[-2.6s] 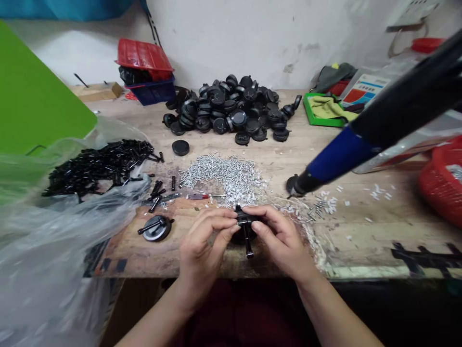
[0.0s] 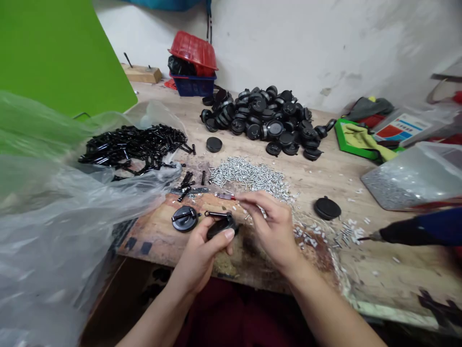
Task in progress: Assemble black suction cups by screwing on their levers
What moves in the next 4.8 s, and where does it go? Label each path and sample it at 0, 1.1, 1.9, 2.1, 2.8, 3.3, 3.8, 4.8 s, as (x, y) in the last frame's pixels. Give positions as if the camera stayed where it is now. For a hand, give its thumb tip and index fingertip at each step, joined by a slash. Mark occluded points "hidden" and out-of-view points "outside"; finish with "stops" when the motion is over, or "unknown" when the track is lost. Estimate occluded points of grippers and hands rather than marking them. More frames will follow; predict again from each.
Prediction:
black suction cup with lever: (222, 229) (259, 244) (274, 254) (279, 256) (283, 256) (276, 256) (277, 257) (274, 261)
blue and black electric screwdriver: (440, 228) (440, 228) (440, 228) (440, 228) outside outside outside outside
left hand: (233, 229)/(231, 216) (278, 254)/(264, 227) (294, 265)/(280, 238) (300, 265)/(284, 241) (304, 263)/(285, 247) (300, 262)/(282, 248) (300, 262)/(283, 252) (297, 270)/(284, 262)
right hand: (248, 200)/(235, 196) (280, 241)/(289, 246) (296, 246)/(297, 250) (298, 251)/(296, 255) (383, 221)/(444, 187) unknown

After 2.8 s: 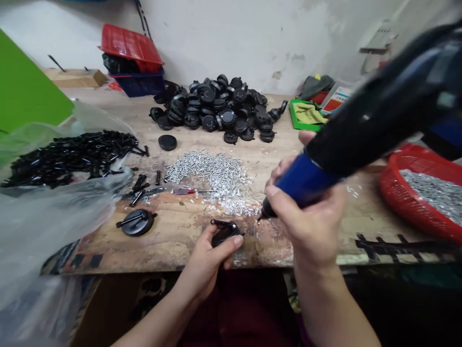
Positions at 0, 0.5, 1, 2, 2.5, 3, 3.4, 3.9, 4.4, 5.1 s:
black suction cup with lever: (226, 235) (220, 237) (220, 237) (217, 242) (217, 243) (216, 243) (197, 252) (149, 241) (155, 239) (162, 235)
blue and black electric screwdriver: (343, 145) (349, 203) (357, 285) (339, 281) (333, 266) (344, 176) (341, 148) stops
left hand: (241, 237)/(232, 227) (236, 236)/(228, 229) (237, 236)/(229, 232) (234, 244)/(227, 241) (235, 247)/(226, 244) (234, 247)/(228, 240) (215, 249)/(213, 233) (153, 243)/(156, 221) (160, 239)/(160, 219) (168, 248)/(170, 221)

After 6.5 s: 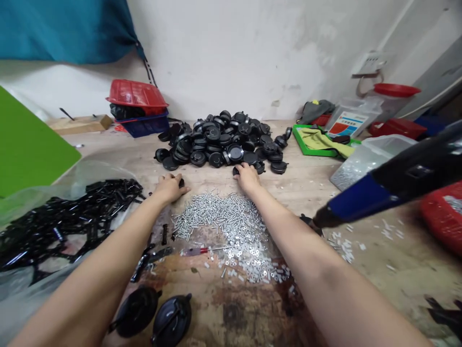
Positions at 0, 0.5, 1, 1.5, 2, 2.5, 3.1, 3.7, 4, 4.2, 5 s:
black suction cup: (178, 182) (194, 247) (218, 326) (226, 322) (230, 316) (226, 315) stops
black suction cup: (238, 171) (242, 278) outside outside (262, 344) outside stops
black plastic lever: (165, 234) (165, 234) (165, 234) (165, 234) (165, 234) (164, 236) (163, 238) (207, 312) (228, 304) (230, 304) (199, 254)
left hand: (191, 188)/(183, 178) (196, 227)/(201, 235) (224, 323)/(222, 305) (231, 316)/(224, 299) (235, 342)/(237, 304) (186, 264)/(185, 257) (171, 235)/(162, 238) (212, 321)/(205, 300) (237, 335)/(227, 312) (236, 338)/(235, 314) (198, 264)/(204, 255)
right hand: (234, 174)/(235, 168) (249, 261)/(240, 262) outside/(254, 320) outside/(253, 331) (271, 341)/(244, 308) (259, 291)/(246, 277) (214, 265)/(216, 273) (222, 310)/(229, 303) (233, 327)/(241, 331) (234, 325)/(244, 324) (200, 259)/(201, 255)

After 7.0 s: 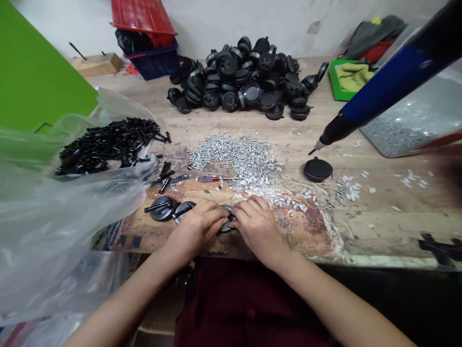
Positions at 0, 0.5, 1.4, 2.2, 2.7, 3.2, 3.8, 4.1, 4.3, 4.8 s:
black suction cup: (227, 218) (227, 220) (228, 224) (239, 244) (235, 241) (235, 241) (243, 216) (253, 197) (262, 188) (264, 191)
black plastic lever: (230, 219) hidden hidden hidden hidden hidden hidden (256, 196) (264, 186) (270, 196)
left hand: (226, 220)/(230, 220) (226, 226)/(230, 225) (220, 223)/(226, 217) (221, 236)/(229, 233) (220, 236)/(227, 231) (222, 236)/(228, 231) (235, 225)/(240, 214) (220, 177)/(221, 180) (231, 179)/(232, 184) (237, 178)/(236, 181)
right hand: (230, 223)/(231, 220) (232, 220)/(231, 220) (238, 227)/(239, 203) (233, 271)/(224, 225) (225, 266)/(227, 218) (224, 265)/(226, 218) (248, 218)/(242, 199) (262, 198)/(258, 179) (271, 190)/(267, 170) (277, 193)/(273, 172)

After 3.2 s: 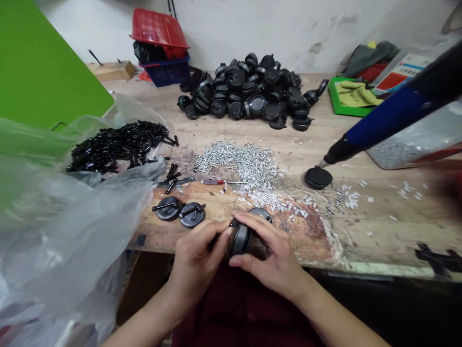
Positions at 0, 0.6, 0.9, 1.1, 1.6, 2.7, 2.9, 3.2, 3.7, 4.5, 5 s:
black suction cup: (240, 240) (248, 217) (259, 199) (269, 191) (272, 194) (269, 219) (270, 220) (267, 219) (264, 218) (196, 193) (197, 199)
black plastic lever: hidden hidden (261, 199) (269, 190) (275, 199) (273, 224) (276, 227) (270, 225) (267, 220) (182, 187) (188, 190)
left hand: (228, 235)/(234, 231) (240, 225)/(245, 215) (227, 179)/(227, 182) (236, 182)/(237, 187) (242, 182)/(241, 184) (257, 208)/(261, 206) (258, 210)/(263, 210) (259, 211)/(264, 208) (266, 240)/(269, 203) (193, 191)/(197, 183) (202, 198)/(203, 187)
right hand: (230, 262)/(234, 217) (253, 219)/(247, 201) (267, 201)/(263, 182) (275, 193)/(272, 175) (281, 196)/(278, 177) (276, 211)/(260, 193) (275, 212)/(260, 195) (270, 213)/(261, 194) (269, 212)/(264, 192) (208, 172)/(211, 171) (219, 166)/(206, 165)

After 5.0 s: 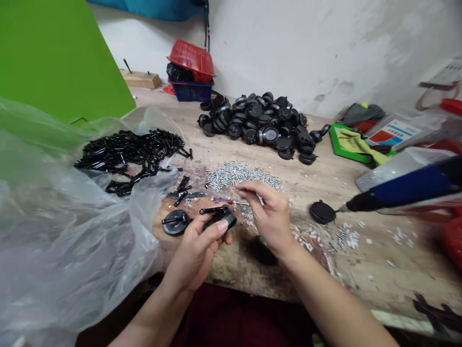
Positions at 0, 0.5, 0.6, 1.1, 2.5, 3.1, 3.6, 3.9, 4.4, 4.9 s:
blue and black electric screwdriver: (419, 185) (419, 185) (419, 185) (419, 185) hidden hidden hidden hidden outside hidden
black suction cup: (220, 221) (241, 236) (245, 237) (258, 246) (266, 257) (263, 259) (264, 258) (264, 258) (265, 260) (263, 266)
black plastic lever: (212, 210) (236, 223) (240, 226) (255, 232) (263, 246) (260, 245) (261, 245) (262, 245) (265, 249) (265, 255)
left hand: (226, 221)/(226, 209) (257, 241)/(245, 214) (262, 245)/(249, 216) (274, 255)/(265, 226) (286, 260)/(273, 245) (286, 261)/(268, 242) unknown
right hand: (244, 191)/(233, 188) (260, 227)/(266, 232) (264, 231)/(272, 238) (278, 240)/(285, 247) unknown

